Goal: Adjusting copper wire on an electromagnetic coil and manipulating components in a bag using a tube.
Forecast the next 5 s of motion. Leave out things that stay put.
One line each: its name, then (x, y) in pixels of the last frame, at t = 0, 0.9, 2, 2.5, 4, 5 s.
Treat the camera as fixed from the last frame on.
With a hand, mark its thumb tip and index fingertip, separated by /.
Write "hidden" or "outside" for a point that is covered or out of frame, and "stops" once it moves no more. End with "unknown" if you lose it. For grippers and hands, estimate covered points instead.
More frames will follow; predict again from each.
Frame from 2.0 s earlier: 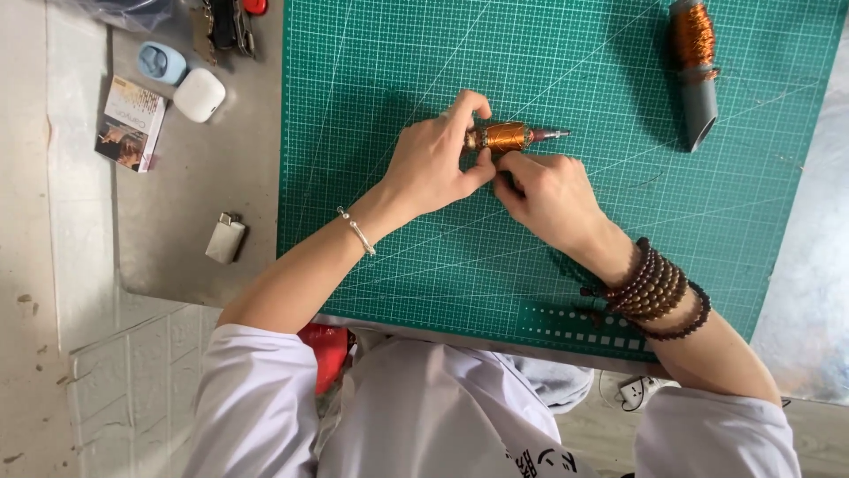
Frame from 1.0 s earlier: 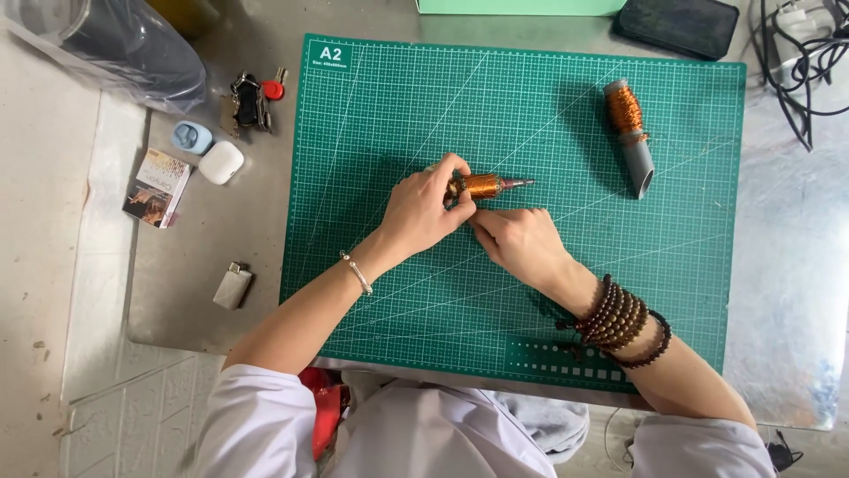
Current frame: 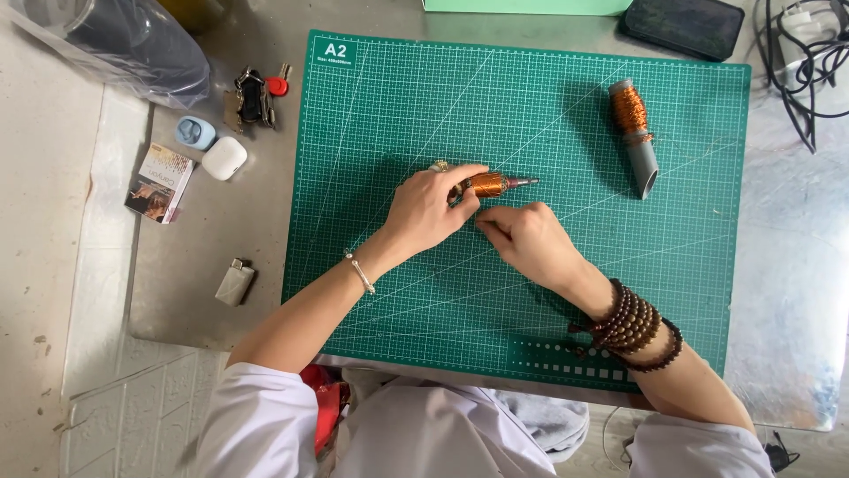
copper wire coil on a metal shaft: (487, 185) (487, 184) (491, 187) (481, 174) (458, 151) (478, 173)
left hand: (469, 195)/(485, 175) (473, 192)/(472, 178) (475, 200)/(480, 178) (467, 185)/(476, 163) (450, 161)/(455, 156) (474, 183)/(476, 174)
right hand: (488, 223)/(482, 226) (486, 228)/(476, 227) (511, 219)/(506, 219) (524, 188)/(518, 184) (565, 170)/(561, 168) (489, 183)/(482, 181)

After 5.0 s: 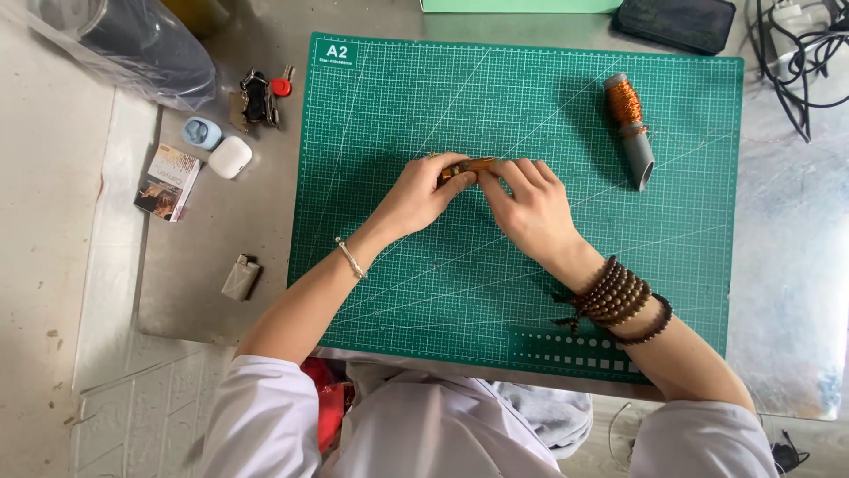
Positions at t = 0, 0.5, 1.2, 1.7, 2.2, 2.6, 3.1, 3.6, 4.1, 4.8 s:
copper wire coil on a metal shaft: (478, 167) (481, 170) (477, 171) (477, 171) (477, 172) (477, 175) (483, 183) (483, 190) (497, 199) (492, 200)
left hand: (473, 177)/(476, 169) (472, 185)/(475, 167) (458, 176)/(472, 168) (456, 179)/(472, 170) (467, 178)/(472, 170) (469, 187)/(472, 169) (467, 198)/(474, 172) (466, 201)/(476, 179) (476, 214)/(490, 179) (477, 217)/(482, 186)
right hand: (488, 176)/(481, 175) (479, 186)/(481, 184) (496, 185)/(494, 186) (499, 182)/(496, 184) (495, 183)/(496, 184) (495, 188)/(494, 185) (490, 178)/(486, 178) (490, 180)/(487, 180) (507, 183)/(500, 178) (495, 174)/(490, 173)

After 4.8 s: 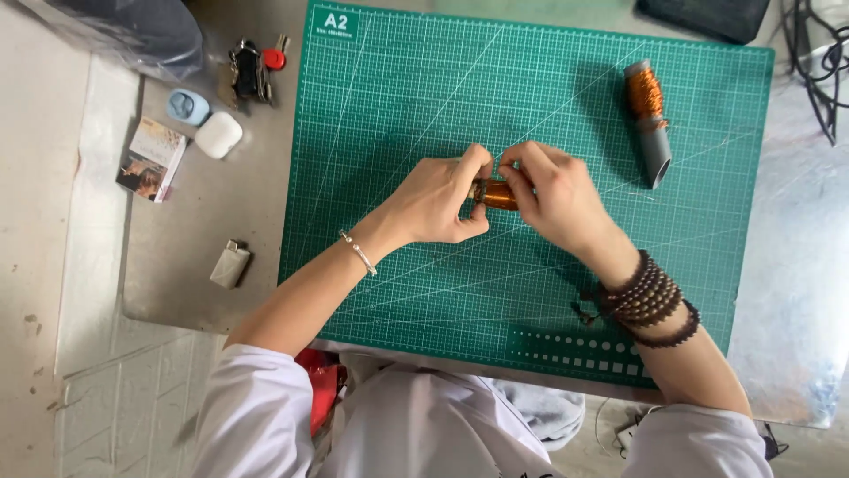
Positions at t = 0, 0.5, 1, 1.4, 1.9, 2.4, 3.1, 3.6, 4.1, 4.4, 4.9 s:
copper wire coil on a metal shaft: (497, 194) (495, 190) (487, 197) (485, 198) (489, 194) (495, 189) (494, 173) (493, 171) (494, 179) (489, 175) (484, 172)
left hand: (481, 210)/(488, 178) (479, 207)/(495, 177) (470, 160)/(495, 139) (450, 136)/(479, 89) (459, 147)/(487, 118) (513, 193)/(498, 197) (494, 184)/(514, 167) (472, 188)/(516, 160) (477, 194)/(512, 172) (473, 193)/(507, 170) (466, 188)/(496, 169)
right hand: (503, 166)/(497, 165) (509, 166)/(503, 163) (495, 170)/(491, 168) (492, 172)/(490, 169) (497, 167)/(495, 164) (508, 173)/(495, 165) (519, 152)/(518, 153) (533, 150)/(525, 153) (528, 168)/(527, 169) (505, 186)/(501, 180) (508, 178)/(517, 187)

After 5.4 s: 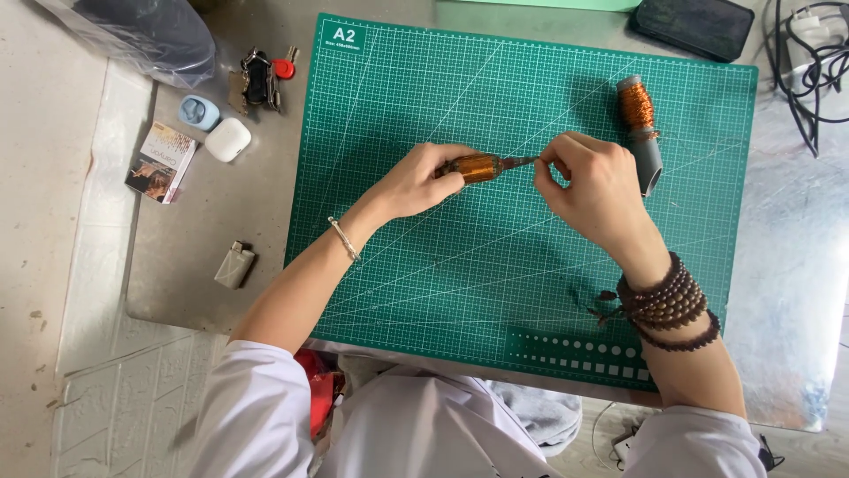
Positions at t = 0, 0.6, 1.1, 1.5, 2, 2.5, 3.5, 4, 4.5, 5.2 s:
copper wire coil on a metal shaft: (475, 167) (476, 167) (479, 167) (477, 172) (479, 177) (494, 204) (503, 220) (497, 203) (487, 169) (484, 164)
left hand: (459, 187)/(484, 171) (460, 183)/(482, 171) (468, 176)/(492, 173) (468, 186)/(495, 176) (467, 192)/(492, 176) (484, 220)/(490, 211) (479, 239)/(515, 189) (481, 228)/(494, 189) (474, 198)/(469, 163) (476, 187)/(490, 140)
right hand: (542, 159)/(549, 173) (510, 195)/(505, 174) (486, 180)/(490, 176) (493, 178)/(490, 180) (495, 187)/(495, 190) (493, 190)/(497, 199) (498, 197)/(494, 202) (498, 195)/(485, 195) (481, 197)/(477, 198) (483, 199)/(476, 199)

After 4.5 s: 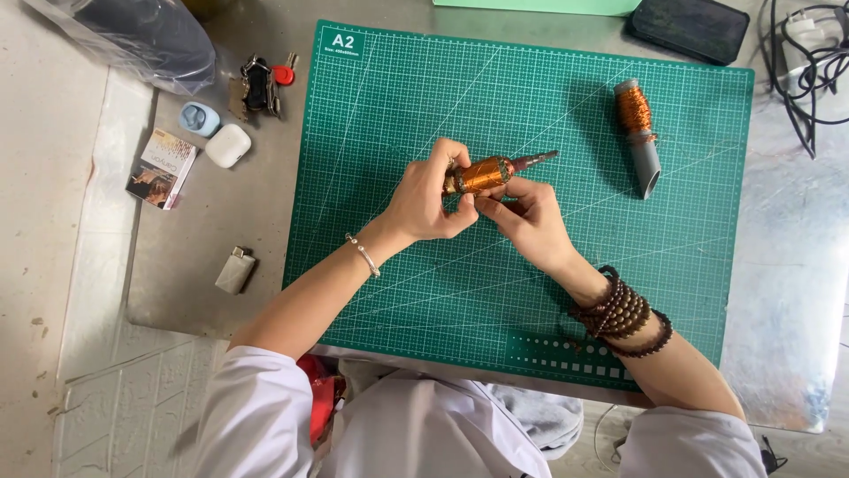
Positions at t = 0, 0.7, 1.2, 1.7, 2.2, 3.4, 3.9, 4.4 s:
copper wire coil on a metal shaft: (486, 174) (482, 168) (479, 163) (475, 160) (478, 166) (496, 180) (488, 159) (498, 183)
left hand: (472, 202)/(467, 168) (475, 191)/(489, 145) (465, 184)/(483, 151) (460, 176)/(485, 154) (463, 184)/(480, 141) (478, 205)/(499, 152) (477, 180)/(494, 134) (489, 207)/(509, 157)
right hand: (480, 202)/(476, 202) (482, 203)/(475, 203) (481, 207)/(473, 211) (485, 208)/(474, 211) (485, 208)/(476, 210) (491, 180)/(488, 181) (491, 199)/(491, 214) (510, 176)/(507, 189)

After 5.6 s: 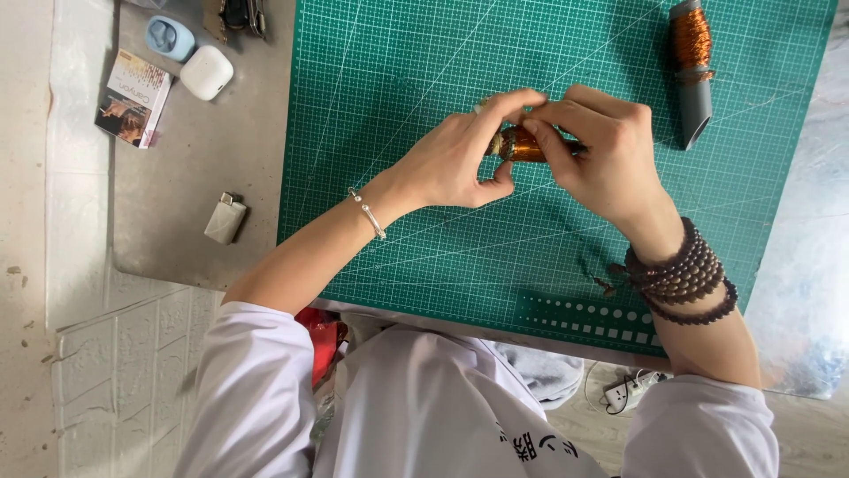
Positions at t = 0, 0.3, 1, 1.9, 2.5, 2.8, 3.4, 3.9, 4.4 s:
left hand: (511, 174)/(537, 99) (501, 170)/(536, 104) (508, 177)/(534, 125) (530, 153)/(531, 161) (525, 170)/(531, 133) (524, 169)/(519, 134) (521, 179)/(522, 146) (520, 173)/(522, 138) (517, 175)/(522, 147)

